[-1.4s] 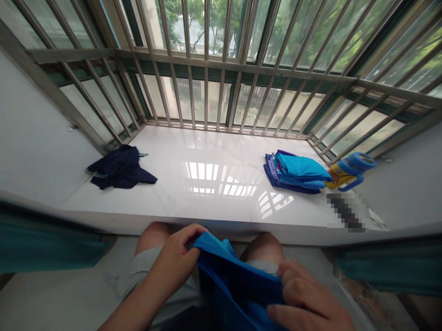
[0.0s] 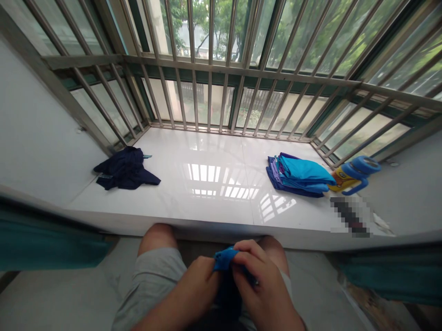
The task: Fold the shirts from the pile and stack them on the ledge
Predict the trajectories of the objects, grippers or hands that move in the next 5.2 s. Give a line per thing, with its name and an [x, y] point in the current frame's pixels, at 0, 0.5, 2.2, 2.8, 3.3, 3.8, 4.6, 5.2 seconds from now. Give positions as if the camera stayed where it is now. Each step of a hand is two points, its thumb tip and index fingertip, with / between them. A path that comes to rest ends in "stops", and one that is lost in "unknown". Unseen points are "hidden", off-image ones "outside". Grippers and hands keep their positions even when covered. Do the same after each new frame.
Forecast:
bright blue PEAK T-shirt: [227, 274] [219, 245] [214, 218] [217, 202] [216, 202] [214, 203] [220, 204] [219, 203]
left hand: [222, 265]/[227, 283] [170, 224]/[175, 204] [160, 161]/[157, 171] [204, 183]/[203, 176] [188, 185]/[186, 175] [162, 193]/[161, 183] [218, 179]/[217, 171] [218, 178]/[217, 170]
right hand: [240, 263]/[228, 259] [272, 244]/[258, 229] [282, 168]/[284, 170] [242, 183]/[241, 176] unknown

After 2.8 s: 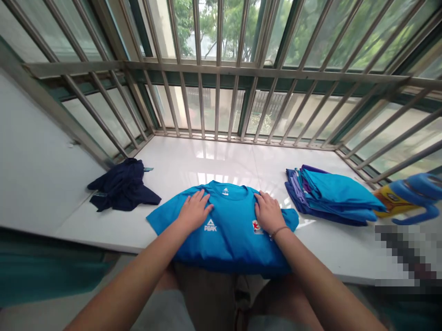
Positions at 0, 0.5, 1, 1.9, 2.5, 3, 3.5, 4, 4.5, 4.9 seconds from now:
left hand: [211, 204]/[210, 194] [192, 206]/[190, 193] [162, 216]/[161, 203] [228, 199]/[226, 188] [227, 198]/[226, 186] [227, 197]/[226, 186] [225, 196]/[225, 187] [176, 217]/[173, 206] [168, 212]/[166, 200] [167, 215]/[169, 206]

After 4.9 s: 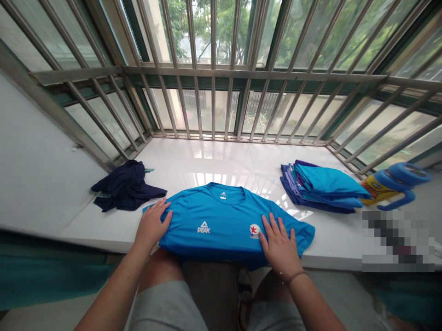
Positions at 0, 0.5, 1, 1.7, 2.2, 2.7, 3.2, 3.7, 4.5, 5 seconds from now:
bright blue PEAK T-shirt: [224, 224] [225, 225] [225, 222] [232, 233] [229, 228] [228, 224] [229, 222] [232, 224] [230, 221] [230, 220]
left hand: [171, 211]/[171, 204] [193, 196]/[194, 194] [199, 181]/[198, 184] [169, 210]/[172, 213] unknown
right hand: [260, 232]/[262, 216] [255, 202]/[251, 197] [251, 189]/[252, 193] [290, 224]/[282, 221] unknown

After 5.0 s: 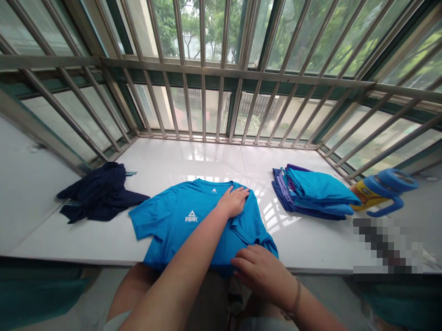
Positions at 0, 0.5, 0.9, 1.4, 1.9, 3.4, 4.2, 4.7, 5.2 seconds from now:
bright blue PEAK T-shirt: [218, 230] [218, 230] [218, 230] [213, 230] [212, 232] [213, 234] [210, 234] [208, 230] [214, 229]
left hand: [246, 199]/[251, 194] [249, 203]/[252, 196] [250, 204]/[252, 195] [250, 205]/[253, 195] [201, 188]/[207, 181] [167, 234]/[170, 225] [158, 213]/[168, 206] [180, 193]/[182, 186] [196, 183]/[193, 183]
right hand: [236, 269]/[232, 264] [272, 241]/[267, 237] [283, 249]/[281, 239] [270, 250]/[264, 255] [226, 198]/[229, 187] [226, 197]/[230, 187] [226, 197]/[230, 187] [227, 195]/[229, 187] [236, 188]/[238, 188]

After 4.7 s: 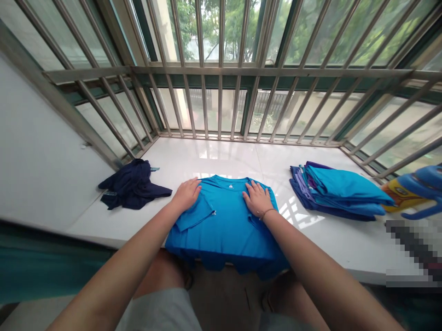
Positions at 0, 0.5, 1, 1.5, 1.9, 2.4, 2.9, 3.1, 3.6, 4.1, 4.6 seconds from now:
bright blue PEAK T-shirt: [227, 223] [231, 223] [232, 209] [231, 223] [231, 224] [236, 205] [236, 209] [238, 208] [238, 209] [237, 208] [235, 217]
left hand: [199, 187]/[201, 181] [213, 179]/[210, 179] [211, 145]/[211, 143] [200, 216]/[198, 217] [200, 191]/[196, 189] [199, 156]/[198, 157] [194, 218]/[200, 216] [194, 211]/[199, 210] [196, 219]/[196, 215] [191, 221]/[190, 223] [170, 237]/[170, 235]
right hand: [244, 190]/[246, 183] [253, 185]/[254, 185] [262, 149]/[262, 148] [276, 223]/[266, 222] [268, 192]/[267, 191] [281, 159]/[280, 158] [287, 217]/[281, 216] [285, 210]/[281, 208] [284, 220]/[281, 217] [293, 226]/[288, 224] [306, 237]/[298, 231]

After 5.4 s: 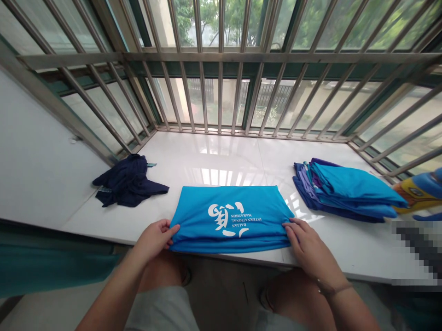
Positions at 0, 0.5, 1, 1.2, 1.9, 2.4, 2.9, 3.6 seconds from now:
bright blue PEAK T-shirt: [232, 218] [239, 219] [227, 215] [226, 224] [226, 223] [226, 225] [223, 223] [221, 224]
left hand: [183, 224]/[174, 229] [196, 246]/[202, 243] [197, 196]/[205, 197] [207, 195]/[205, 193] [201, 208]/[197, 221] [206, 201]/[200, 212] [214, 211]/[219, 203] [199, 190]/[203, 187]
right hand: [286, 229]/[282, 227] [292, 215]/[297, 217] [216, 218]/[208, 221] [195, 247]/[194, 247] [214, 257]/[204, 257] [202, 276]/[196, 281] [236, 230]/[237, 222] [241, 219]/[248, 215]

